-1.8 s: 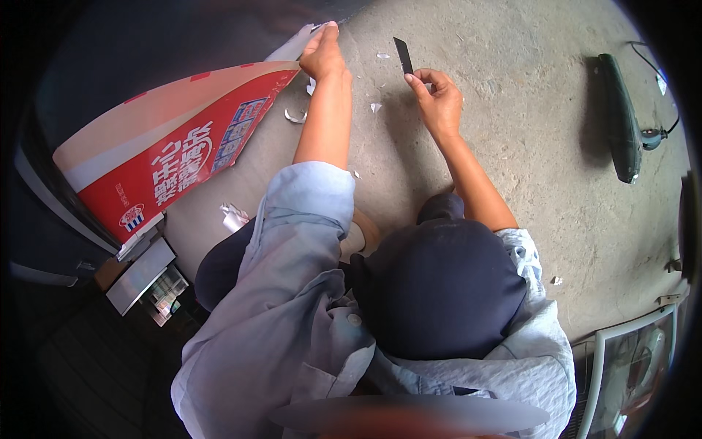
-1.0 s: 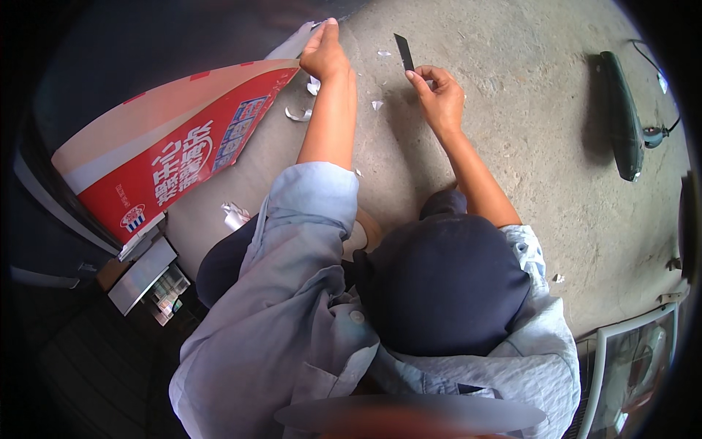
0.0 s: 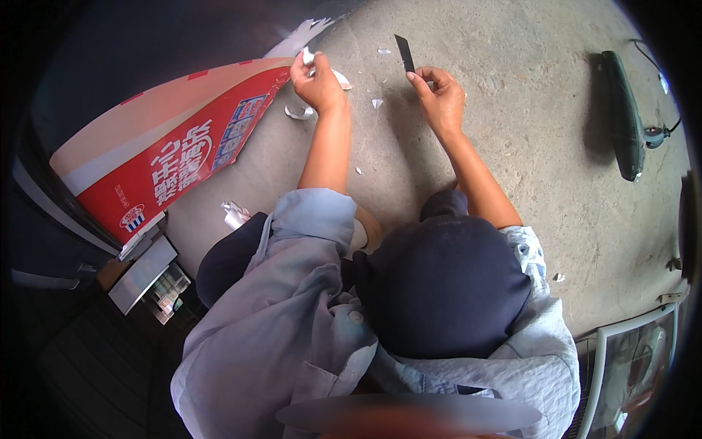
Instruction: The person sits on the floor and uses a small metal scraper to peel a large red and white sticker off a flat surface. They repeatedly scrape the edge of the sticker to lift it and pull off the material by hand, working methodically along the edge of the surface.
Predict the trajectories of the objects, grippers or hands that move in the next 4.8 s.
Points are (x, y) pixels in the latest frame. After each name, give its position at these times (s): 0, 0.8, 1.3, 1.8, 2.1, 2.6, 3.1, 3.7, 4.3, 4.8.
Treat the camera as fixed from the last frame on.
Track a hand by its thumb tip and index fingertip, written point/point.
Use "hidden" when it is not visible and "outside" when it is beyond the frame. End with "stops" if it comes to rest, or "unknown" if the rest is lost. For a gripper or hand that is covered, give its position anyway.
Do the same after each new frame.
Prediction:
small torn white sticker piece: (307, 56) (311, 30) (310, 41) (315, 25) (315, 42) (316, 69) (308, 89) (315, 69) hidden hidden
left hand: (317, 50)/(313, 49) (321, 30)/(320, 34) (313, 42)/(308, 43) (318, 26)/(314, 30) (319, 33)/(316, 36) (315, 66)/(312, 70) (303, 76)/(303, 82) (317, 73)/(312, 70) (300, 75)/(309, 82) (321, 80)/(305, 75)

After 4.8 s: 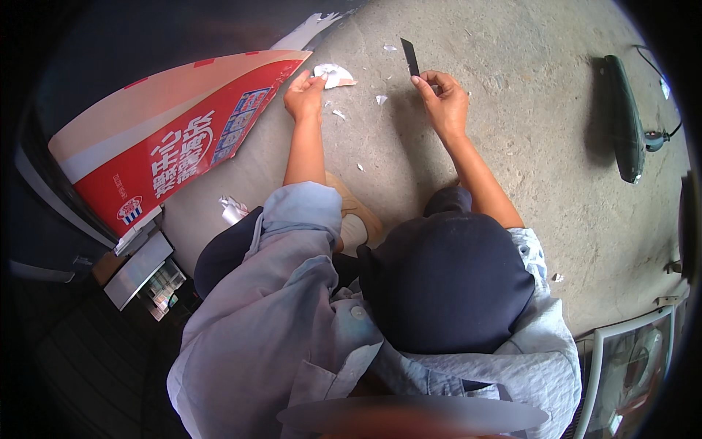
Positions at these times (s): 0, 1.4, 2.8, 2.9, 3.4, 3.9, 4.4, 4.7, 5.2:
black metal scraper blade: (410, 57) (409, 59) (409, 56) (412, 56) (410, 58) (407, 59) (407, 59) (409, 58) (372, 54)
left hand: (324, 75)/(308, 70) (320, 21)/(319, 23) (327, 42)/(326, 45) (323, 54)/(328, 55) (320, 70)/(315, 71) (335, 60)/(324, 50) (333, 57)/(325, 53) (321, 56)/(325, 56) (350, 49)/(329, 29)

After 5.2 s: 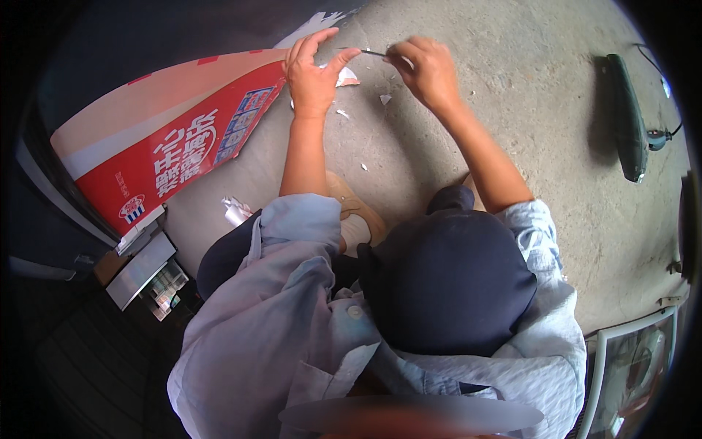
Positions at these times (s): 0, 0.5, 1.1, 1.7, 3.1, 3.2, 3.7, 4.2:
black metal scraper blade: (375, 54) (333, 13) (327, 16) (328, 13) (331, 18) (331, 19) (372, 44) (375, 43)
left hand: (353, 48)/(332, 29) (300, 25)/(291, 27) (298, 27)/(290, 32) (299, 24)/(290, 29) (297, 33)/(293, 41) (295, 27)/(301, 37) (317, 21)/(314, 28) (317, 25)/(315, 30)
right hand: (388, 59)/(393, 53) (343, 11)/(348, 7) (341, 9)/(349, 10) (343, 5)/(350, 8) (347, 19)/(351, 22) (349, 20)/(353, 22) (388, 56)/(393, 54) (392, 58)/(398, 57)

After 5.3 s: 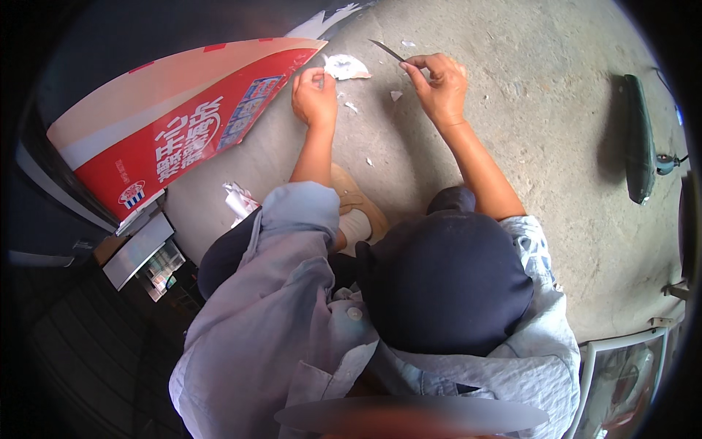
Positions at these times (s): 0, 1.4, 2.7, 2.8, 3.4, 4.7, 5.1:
black metal scraper blade: (388, 52) (351, 4) (353, 3) (353, 4) (357, 5) stops
left hand: (329, 77)/(323, 73) (326, 17)/(318, 16) (329, 11)/(321, 12) (330, 11)/(322, 12) (332, 12)/(326, 12) (340, 8)/(332, 8) (340, 10)/(331, 8)
right hand: (404, 67)/(410, 67) (372, 2)/(379, 2) outside/(381, 1) outside/(381, 2) (378, 2)/(386, 6) (373, 11)/(383, 10) (369, 13)/(378, 13)

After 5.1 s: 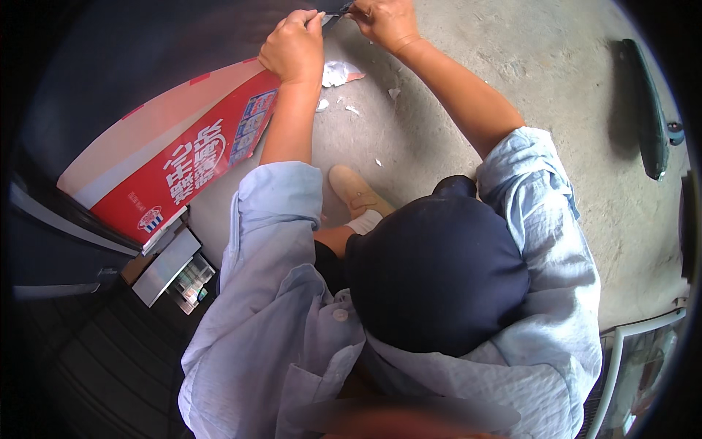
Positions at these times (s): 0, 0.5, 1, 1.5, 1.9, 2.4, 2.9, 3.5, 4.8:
black metal scraper blade: (340, 13) (372, 24) (393, 24) (395, 27) (397, 29) (397, 30) (397, 29) (398, 33) (415, 30)
large white and red sticker scrap: (341, 74) (341, 74) (341, 74) (341, 74) (341, 74) (341, 74) (341, 74) (341, 74) (359, 92)
small torn white sticker piece: (328, 18) (327, 19) (329, 16) (328, 18) (327, 16) (336, 40) (320, 78) hidden hidden
left hand: (320, 17)/(311, 16) (336, 22)/(329, 26) (338, 16)/(336, 21) (337, 25)/(325, 32) (329, 16)/(327, 21) (343, 40)/(337, 45) (326, 73)/(322, 70) (337, 86)/(338, 79) (359, 99)/(355, 96)
right hand: (351, 14)/(360, 12) (383, 33)/(389, 33) (400, 42)/(408, 42) (401, 46)/(409, 48) (402, 48)/(411, 50) (403, 50)/(411, 50) (404, 50)/(413, 51) (403, 55)/(411, 56) (414, 55)/(423, 54)

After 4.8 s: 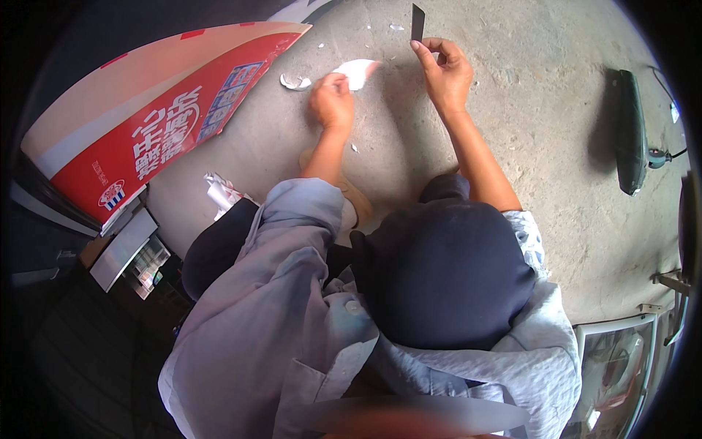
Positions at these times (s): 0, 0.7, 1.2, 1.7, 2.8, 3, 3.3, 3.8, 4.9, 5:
black metal scraper blade: (418, 23) (410, 26) (408, 27) (408, 27) (406, 40) (454, 31) (495, 40) (325, 67) (340, 108) (343, 107)
large white and red sticker scrap: (355, 74) (321, 76) (295, 85) (290, 82) (225, 139) (254, 122) (275, 110) (222, 186) (216, 218) (215, 213)
left hand: (343, 83)/(339, 79) (317, 83)/(313, 80) (302, 91)/(298, 89) (295, 92)/(291, 89) (261, 122)/(261, 121) (304, 101)/(304, 101) (326, 92)/(318, 94) (276, 151)/(276, 153) (238, 203)/(239, 208) (242, 198)/(241, 201)
right hand: (412, 46)/(421, 47) (407, 48)/(416, 50) (404, 50)/(413, 51) (405, 50)/(414, 51) (406, 63)/(416, 63) (448, 60)/(458, 60) (489, 69)/(499, 69) (347, 76)/(335, 73) (353, 129)/(357, 123) (354, 129)/(358, 122)

